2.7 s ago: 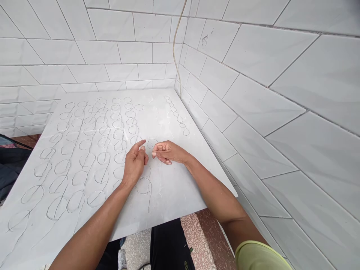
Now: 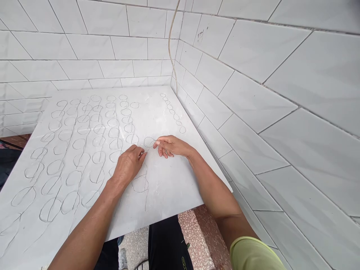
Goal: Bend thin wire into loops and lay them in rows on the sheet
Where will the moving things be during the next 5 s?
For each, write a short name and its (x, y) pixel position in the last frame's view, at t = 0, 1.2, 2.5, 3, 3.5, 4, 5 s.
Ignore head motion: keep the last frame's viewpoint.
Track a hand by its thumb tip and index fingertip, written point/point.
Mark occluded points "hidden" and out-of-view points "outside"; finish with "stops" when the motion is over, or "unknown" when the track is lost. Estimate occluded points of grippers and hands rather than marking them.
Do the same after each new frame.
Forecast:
left hand: (144, 153)/(144, 156) (135, 141)/(136, 139) (140, 145)/(137, 140) (139, 144)/(136, 139) (138, 144)/(135, 139) (141, 145)/(137, 140) (142, 145)/(145, 144)
right hand: (156, 142)/(155, 150) (154, 137)/(150, 145) (156, 98)/(156, 101) (157, 101)/(156, 103) (155, 139)/(156, 139) (162, 145)/(162, 145) (151, 144)/(153, 147)

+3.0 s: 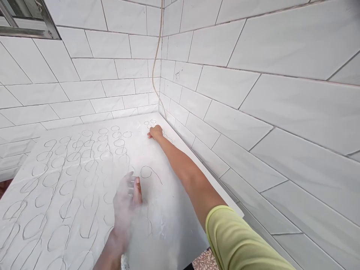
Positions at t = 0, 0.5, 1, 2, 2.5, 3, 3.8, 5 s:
thin wire loop with a tail: (147, 173) (147, 173) (153, 175) (151, 180) (161, 169) (158, 169) (155, 178) (152, 174)
left hand: (138, 180)/(133, 174) (137, 180)/(133, 174) (140, 181)/(135, 174) (141, 181)/(144, 178) (153, 184)/(150, 177) (153, 184)/(153, 188) (135, 177)/(134, 180) (141, 178)/(142, 175)
right hand: (150, 130)/(149, 131) (153, 169)/(154, 169) (161, 174)/(162, 173) (151, 177)/(153, 181) (161, 160)/(157, 166) (162, 161)/(156, 165) (154, 171)/(155, 177) (149, 178)/(150, 183)

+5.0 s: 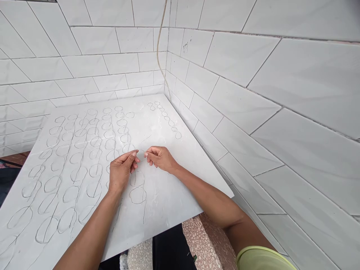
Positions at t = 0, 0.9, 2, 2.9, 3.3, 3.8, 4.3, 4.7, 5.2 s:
thin wire loop with a tail: (144, 148) (143, 155) (142, 152) (149, 164) (147, 159) (149, 159) (149, 154) (151, 155) (148, 153)
left hand: (137, 153)/(139, 151) (141, 160)/(142, 162) (139, 158)/(140, 160) (147, 166)/(145, 172) (144, 163)/(142, 167) (147, 164)/(142, 173) (142, 158)/(145, 159) (145, 161)/(147, 165) (145, 161)/(147, 166)
right hand: (146, 154)/(146, 159) (149, 152)/(145, 157) (154, 148)/(146, 151) (153, 149)/(155, 157) (150, 150)/(146, 151) (149, 154)/(144, 149) (155, 146)/(151, 144) (154, 146)/(149, 144) (153, 145)/(147, 148)

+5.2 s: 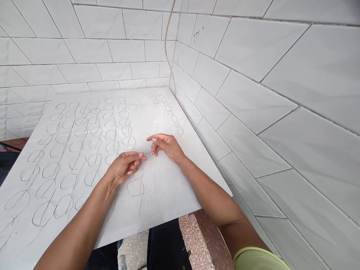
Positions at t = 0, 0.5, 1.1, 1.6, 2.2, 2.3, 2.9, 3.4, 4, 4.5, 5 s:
thin wire loop with a tail: (148, 146) (147, 149) (147, 146) (148, 144) (146, 139) (146, 138) (145, 139) (141, 141) (151, 157) (151, 153) (143, 150)
left hand: (144, 154)/(146, 159) (147, 156)/(147, 161) (148, 154)/(145, 165) (146, 152)/(140, 163) (143, 147)/(141, 158) (144, 148)/(143, 158) (141, 147)/(142, 158) (139, 148)/(143, 158) (128, 146)/(132, 134) (136, 152)/(140, 147) (135, 150)/(137, 149)
right hand: (154, 138)/(147, 141) (151, 142)/(147, 146) (154, 139)/(149, 142) (153, 139)/(148, 143) (152, 138)/(149, 142) (152, 140)/(149, 141) (151, 139)/(150, 142) (145, 145)/(144, 149) (150, 150)/(154, 155) (150, 151)/(157, 153) (147, 149)/(148, 151)

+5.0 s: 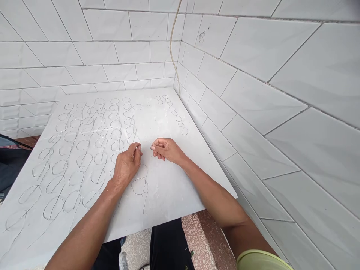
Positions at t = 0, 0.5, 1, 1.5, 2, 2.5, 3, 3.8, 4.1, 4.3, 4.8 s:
thin wire loop with a tail: (148, 149) (150, 146) (150, 144) (148, 143) (146, 142) (147, 142) (148, 139) (144, 141) (144, 139) (144, 140) (144, 144)
left hand: (140, 149)/(142, 148) (147, 151)/(148, 156) (145, 150)/(148, 147) (144, 149)/(144, 146) (144, 148)/(142, 145) (145, 147)/(142, 145) (142, 146)/(140, 144) (140, 148)/(137, 147) (143, 147)/(142, 145) (145, 147)/(147, 144) (148, 149)/(148, 147)
right hand: (151, 148)/(153, 151) (153, 144)/(155, 147) (154, 147)/(156, 146) (153, 147)/(154, 146) (152, 146)/(152, 145) (153, 150)/(152, 142) (157, 140)/(154, 141) (155, 141)/(150, 144) (156, 139)/(152, 142) (157, 140)/(151, 141) (151, 149)/(145, 147)

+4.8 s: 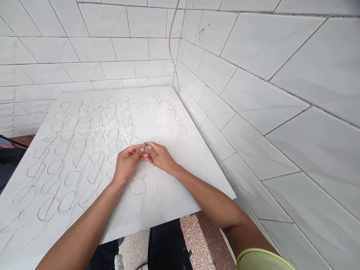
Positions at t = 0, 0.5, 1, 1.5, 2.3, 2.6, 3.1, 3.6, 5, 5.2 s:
thin wire loop with a tail: (141, 143) (141, 146) (141, 142) (141, 142) (152, 159) (153, 161) (154, 161) (155, 150) stops
left hand: (146, 149)/(146, 146) (147, 151)/(147, 150) (147, 150)/(146, 145) (146, 149)/(147, 147) (146, 151)/(151, 152) (148, 154)/(151, 151) (151, 155)/(151, 152) (151, 150)/(154, 150) (153, 153)/(154, 159) (152, 153)/(153, 159)
right hand: (149, 148)/(143, 146) (150, 152)/(143, 151) (150, 147)/(145, 148) (149, 152)/(148, 159) (153, 145)/(150, 149) (153, 146)/(149, 150) (152, 146)/(149, 152) (157, 140)/(153, 146) (158, 145)/(149, 145) (158, 143)/(148, 144)

